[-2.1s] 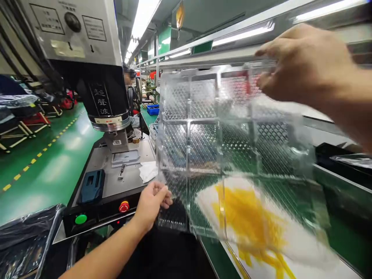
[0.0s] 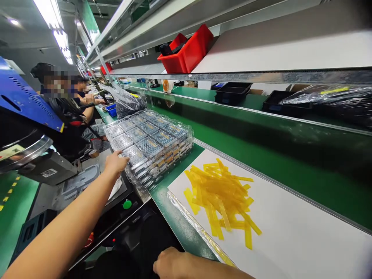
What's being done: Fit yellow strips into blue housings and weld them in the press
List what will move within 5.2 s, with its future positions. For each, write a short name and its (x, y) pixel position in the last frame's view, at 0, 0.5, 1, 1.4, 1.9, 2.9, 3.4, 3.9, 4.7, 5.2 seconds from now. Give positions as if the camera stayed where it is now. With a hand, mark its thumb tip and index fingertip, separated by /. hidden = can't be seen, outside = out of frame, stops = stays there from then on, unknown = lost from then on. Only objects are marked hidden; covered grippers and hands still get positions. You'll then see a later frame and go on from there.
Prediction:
clear plastic compartment tray: (148, 135) (148, 134) (148, 134) (148, 134) (147, 135) (136, 138) stops
blue plastic housing: (35, 229) (35, 229) (35, 229) (35, 229) (35, 229) (31, 232) (40, 221) (62, 240) outside outside
left hand: (130, 159)/(122, 153) (129, 160)/(123, 152) (126, 160)/(124, 153) (123, 160)/(122, 152) (122, 159)/(117, 154) (34, 248)/(14, 246) (50, 230)/(29, 225) unknown
right hand: outside outside/(158, 275) outside/(157, 277) outside/(157, 276) outside/(157, 277) (154, 272)/(149, 266) (192, 202)/(190, 198) (183, 196)/(183, 191) (182, 190)/(182, 187) (124, 218)/(133, 214)

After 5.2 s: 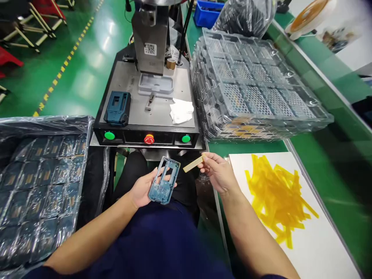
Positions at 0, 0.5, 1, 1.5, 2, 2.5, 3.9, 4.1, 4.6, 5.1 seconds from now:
blue plastic housing: (164, 181) (166, 183) (169, 181) (168, 177) (169, 179) (163, 172) (156, 82) stops
yellow strip: (194, 164) (183, 166) (169, 172) (164, 173) (165, 169) (158, 167) (155, 86) (155, 85) (153, 87) (151, 86)
left hand: (159, 167)/(170, 169) (161, 168)/(171, 170) (163, 170)/(177, 173) (161, 170)/(176, 171) (161, 171)/(172, 173) (157, 166)/(164, 159) (100, 163)/(91, 159) stops
right hand: (202, 156)/(202, 156) (194, 160)/(194, 159) (173, 186)/(166, 183) (166, 190)/(160, 187) (162, 186)/(158, 183) (159, 189)/(165, 164) (160, 91)/(160, 84) (155, 88)/(157, 81) (157, 88)/(158, 82) (151, 93)/(154, 86)

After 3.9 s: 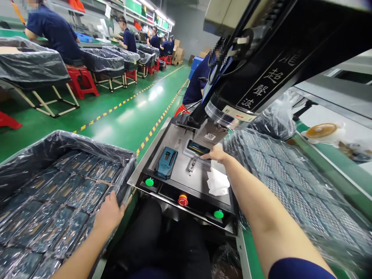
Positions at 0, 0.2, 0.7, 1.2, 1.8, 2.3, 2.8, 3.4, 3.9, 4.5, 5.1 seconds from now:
blue plastic housing: (198, 149) (199, 149) (197, 149) (199, 150) (204, 152) (204, 152) (204, 152) (204, 152) (198, 149) (199, 147) (213, 220)
yellow strip: (197, 151) (197, 150) (195, 151) (196, 152) (198, 152) (198, 152) hidden hidden (196, 151) (202, 171) (214, 210)
left hand: (121, 201)/(114, 193) (122, 201)/(114, 193) (121, 201)/(114, 193) (121, 200)/(113, 191) (160, 205)/(155, 185) (149, 195)/(141, 179) (119, 189)/(111, 186) (124, 192)/(114, 189) (124, 192)/(116, 190) (124, 192)/(117, 188) (154, 195)/(150, 188)
right hand: (200, 157)/(200, 150) (197, 153)/(198, 147) (198, 153)/(199, 148) (194, 157)/(196, 152) (215, 219)/(210, 221) (215, 222)/(212, 224) (217, 222)/(212, 225) (216, 187)/(213, 186) (201, 154)/(202, 152) (200, 150)/(199, 154) (216, 202)/(210, 210)

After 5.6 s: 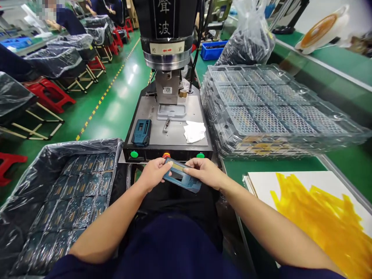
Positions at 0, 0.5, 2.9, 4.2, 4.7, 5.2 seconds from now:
blue plastic housing: (183, 176) (182, 177) (229, 76) (221, 77) stops
yellow strip: (180, 167) (179, 170) (226, 73) stops
blue plastic housing: (142, 131) (142, 131) (142, 131) (143, 129) (140, 122) (168, 172)
left hand: (174, 163)/(172, 168) (186, 173)/(175, 165) unknown
right hand: (182, 169)/(185, 172) (194, 175)/(186, 171) (232, 82)/(239, 78) unknown

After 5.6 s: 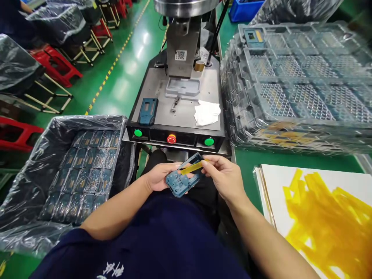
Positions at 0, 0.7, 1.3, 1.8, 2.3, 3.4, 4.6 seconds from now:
blue plastic housing: (185, 176) (189, 179) (179, 159) (183, 112) (189, 87) (181, 84) (187, 82)
yellow strip: (192, 167) (190, 165) (170, 154) (176, 116) (185, 89) (178, 87) (180, 85)
left hand: (183, 166)/(194, 166) (193, 176)/(193, 174) (179, 162)/(180, 155) (157, 147)/(158, 147) (131, 152)/(134, 154) (138, 153)/(138, 154) (132, 143)/(124, 137)
right hand: (202, 161)/(201, 158) (202, 161)/(200, 155) (176, 179)/(187, 155) (191, 127)/(189, 103) (197, 93)/(194, 84) (177, 91)/(180, 92) (210, 144)/(204, 148)

